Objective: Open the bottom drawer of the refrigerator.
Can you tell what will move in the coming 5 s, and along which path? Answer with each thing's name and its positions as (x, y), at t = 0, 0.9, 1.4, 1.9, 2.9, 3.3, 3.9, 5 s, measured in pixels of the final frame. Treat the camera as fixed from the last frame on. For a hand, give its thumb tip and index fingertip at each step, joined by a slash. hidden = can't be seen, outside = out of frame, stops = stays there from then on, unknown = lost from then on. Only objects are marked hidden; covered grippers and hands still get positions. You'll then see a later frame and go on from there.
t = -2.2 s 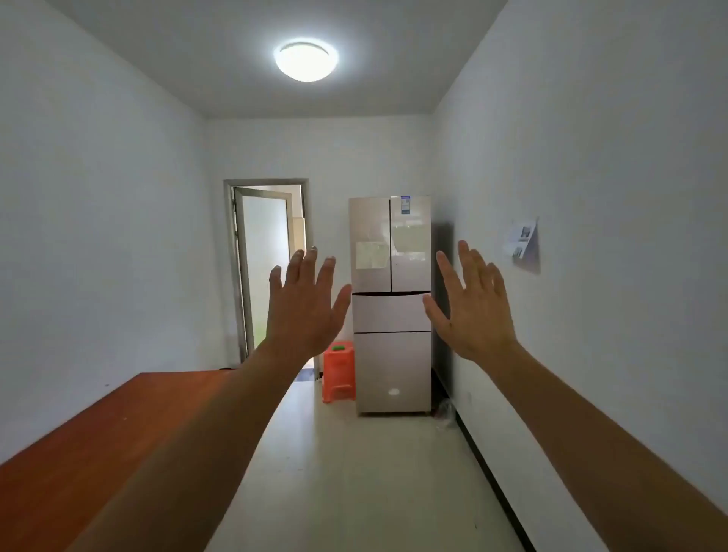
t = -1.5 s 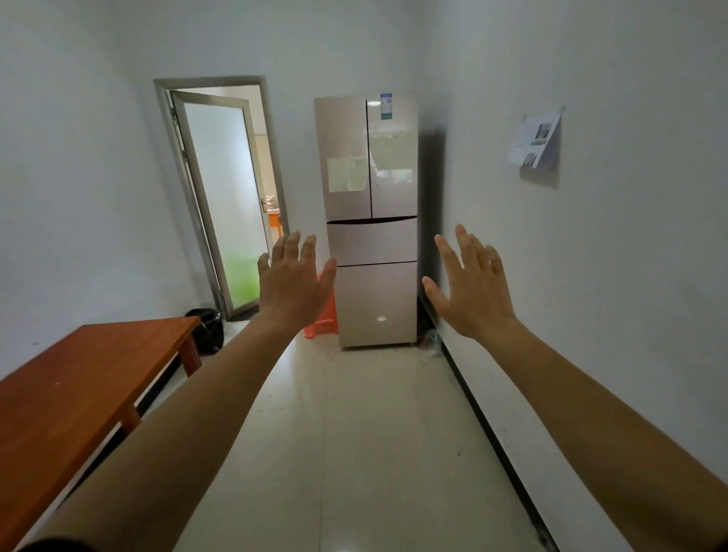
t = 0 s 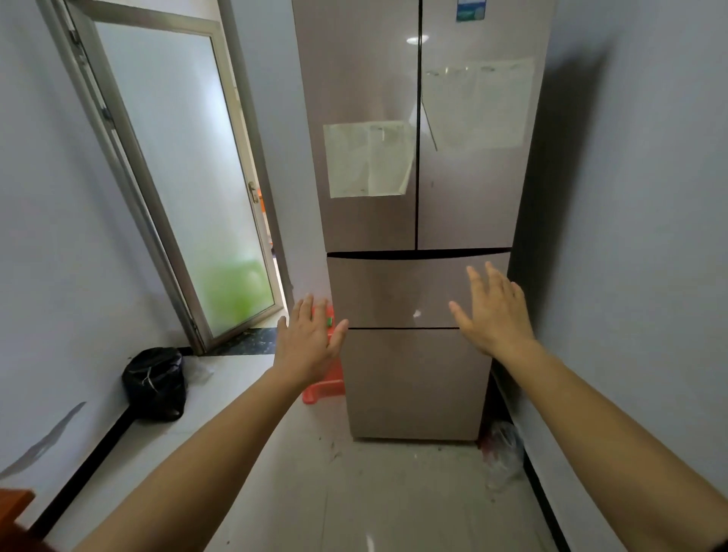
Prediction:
refrigerator compartment door: (415, 293) (415, 293) (427, 299) (426, 303) (533, 346) (539, 352) (560, 350) (560, 350)
left hand: (343, 320)/(323, 296) (342, 254)/(331, 255) (339, 260)/(331, 267) (361, 300)/(346, 296) (560, 334)/(602, 314) (567, 334)/(600, 314) (410, 296)/(403, 278) (386, 263)/(394, 269)
right hand: (452, 302)/(472, 264) (381, 271)/(387, 255) (376, 279)/(388, 267) (401, 294)/(410, 284) (632, 384)/(653, 356) (626, 387)/(667, 362) (451, 303)/(467, 288) (429, 267)/(424, 270)

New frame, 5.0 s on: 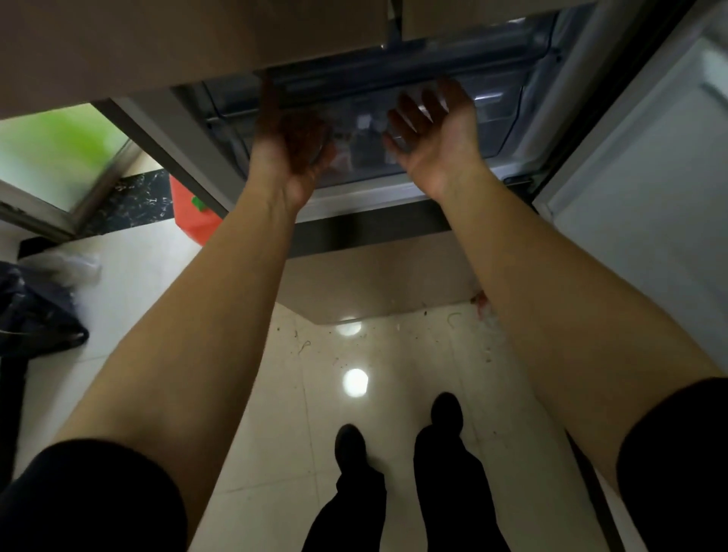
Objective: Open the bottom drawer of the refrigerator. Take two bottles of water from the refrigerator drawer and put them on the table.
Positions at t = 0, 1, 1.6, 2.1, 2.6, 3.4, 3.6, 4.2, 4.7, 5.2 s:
clear plastic refrigerator drawer: (370, 131) (393, 201) (386, 225) (396, 229) stops
water bottle with red label: hidden (298, 250) (298, 250) (315, 247) (336, 245) (334, 242) (339, 232) (233, 192) outside hidden
water bottle with red label: hidden (435, 242) (435, 242) (435, 224) (435, 206) (467, 184) (466, 184) (428, 184) (69, 284) hidden
left hand: (286, 91)/(317, 110) (330, 255)/(332, 269) (315, 294)/(319, 338) (345, 261)/(336, 230) (363, 263)/(358, 212) (364, 264)/(355, 219) (370, 255)/(353, 225) (280, 197)/(212, 124) unknown
right hand: (431, 80)/(412, 89) (439, 236)/(423, 251) (442, 271)/(445, 307) (443, 232)/(463, 206) (424, 242)/(426, 189) (447, 217)/(454, 163) (453, 217)/(464, 163) (396, 203)/(449, 130) (14, 347)/(87, 157) unknown

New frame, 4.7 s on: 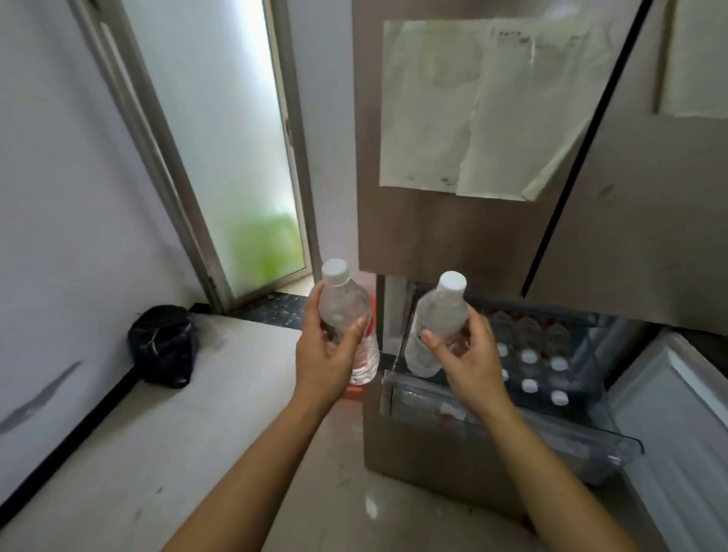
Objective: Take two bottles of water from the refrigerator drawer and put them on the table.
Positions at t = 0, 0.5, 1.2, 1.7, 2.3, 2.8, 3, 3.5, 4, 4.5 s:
water bottle with red label: (347, 322) outside hidden hidden hidden hidden hidden hidden hidden hidden
water bottle with red label: (437, 326) outside hidden hidden hidden hidden hidden hidden hidden hidden
left hand: (368, 320)/(332, 282) outside unknown
right hand: (424, 333)/(447, 301) outside/(24, 507) unknown

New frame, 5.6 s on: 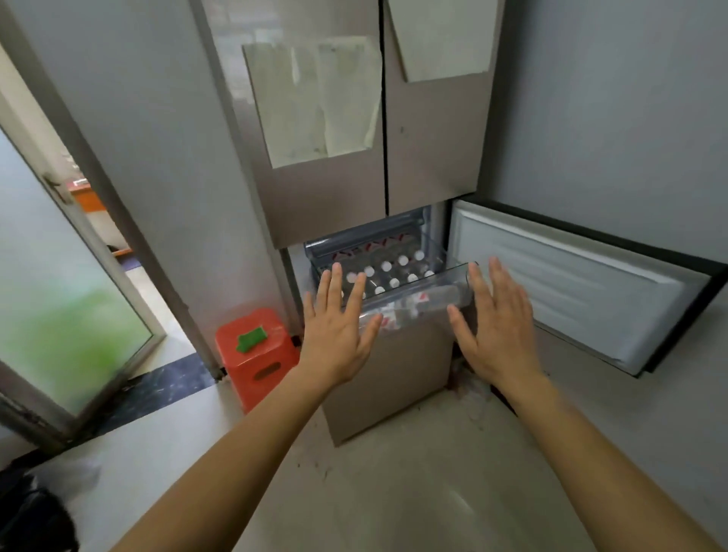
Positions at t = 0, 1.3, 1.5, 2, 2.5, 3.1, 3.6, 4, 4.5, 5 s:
water bottle with red label: (381, 320) (382, 318) (383, 322) (386, 317) (376, 275) (381, 268) (373, 255) (304, 299) outside hidden
water bottle with red label: (427, 300) (410, 297) (411, 301) (409, 289) (420, 263) (425, 257) (401, 241) (352, 263) outside hidden
left hand: (378, 313)/(359, 272) (389, 312)/(386, 306) (386, 316)/(388, 309) (390, 312)/(383, 308) (386, 282)/(370, 267) (397, 266)/(376, 259) (391, 250)/(362, 236) (326, 287)/(293, 283) unknown
right hand: (453, 308)/(475, 263) (413, 298)/(405, 295) (409, 302)/(404, 300) (411, 296)/(406, 286) (419, 270)/(416, 249) (418, 265)/(425, 243) (400, 252)/(397, 223) (347, 279)/(346, 235) outside unknown

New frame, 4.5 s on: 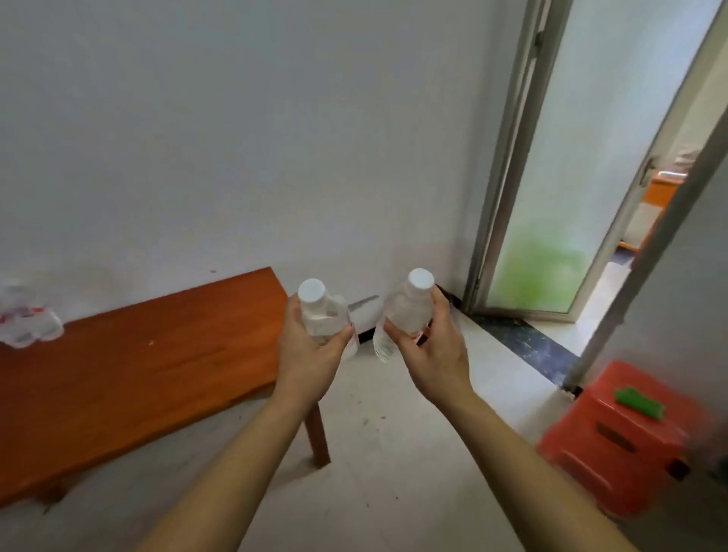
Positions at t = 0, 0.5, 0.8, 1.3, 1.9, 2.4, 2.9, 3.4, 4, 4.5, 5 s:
water bottle with red label: (328, 321) (175, 279) (130, 266) (85, 280) (68, 296) (73, 294) (72, 296) (72, 296) hidden hidden hidden
water bottle with red label: (405, 315) (236, 259) (185, 239) (129, 252) (106, 277) (84, 279) (87, 280) (87, 280) hidden hidden hidden
left hand: (353, 327)/(318, 292) (196, 278)/(162, 255) (149, 261)/(116, 246) (99, 273)/(73, 263) (73, 292)/(53, 281) (73, 294)/(54, 280) (61, 290)/(49, 272) (89, 194)/(81, 180) (334, 209)/(340, 179) (605, 296)/(629, 260) outside
right hand: (386, 323)/(421, 281) (227, 268)/(248, 238) (177, 248)/(193, 222) (125, 260)/(144, 238) (102, 286)/(122, 269) (83, 288)/(96, 270) (102, 286)/(111, 262) (141, 199)/(152, 180) (382, 231)/(415, 203) (669, 353)/outside outside

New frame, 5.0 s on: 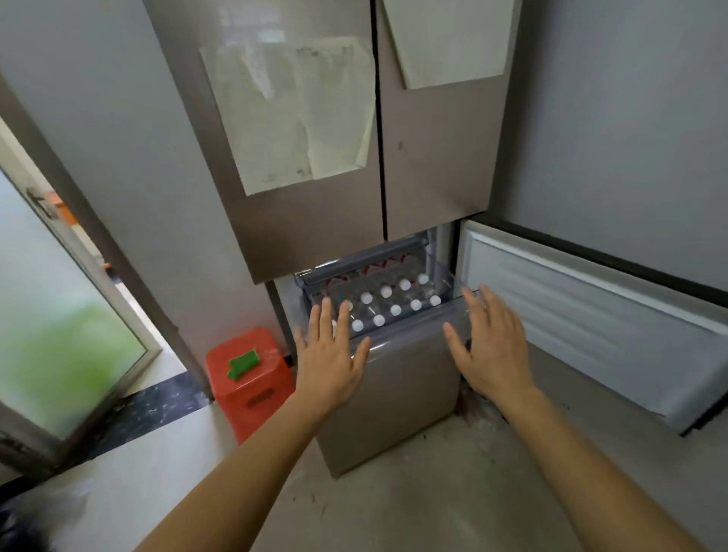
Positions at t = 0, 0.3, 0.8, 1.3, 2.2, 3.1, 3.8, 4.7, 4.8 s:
water bottle with red label: (340, 294) (340, 294) (340, 294) (368, 303) (365, 282) (368, 311) (352, 294) hidden hidden
water bottle with red label: (414, 270) (414, 270) (414, 270) (421, 277) (424, 256) (422, 290) (397, 265) outside outside
left hand: (366, 336)/(341, 300) (377, 319)/(352, 293) (387, 302)/(370, 284) (383, 299)/(370, 287) (380, 281)/(373, 276) (386, 314)/(360, 296) (382, 276)/(345, 264) unknown
right hand: (450, 324)/(469, 290) (440, 289)/(452, 262) (425, 282)/(431, 269) (417, 288)/(411, 275) (424, 265)/(430, 257) (415, 299)/(428, 279) (395, 288)/(392, 254) outside outside

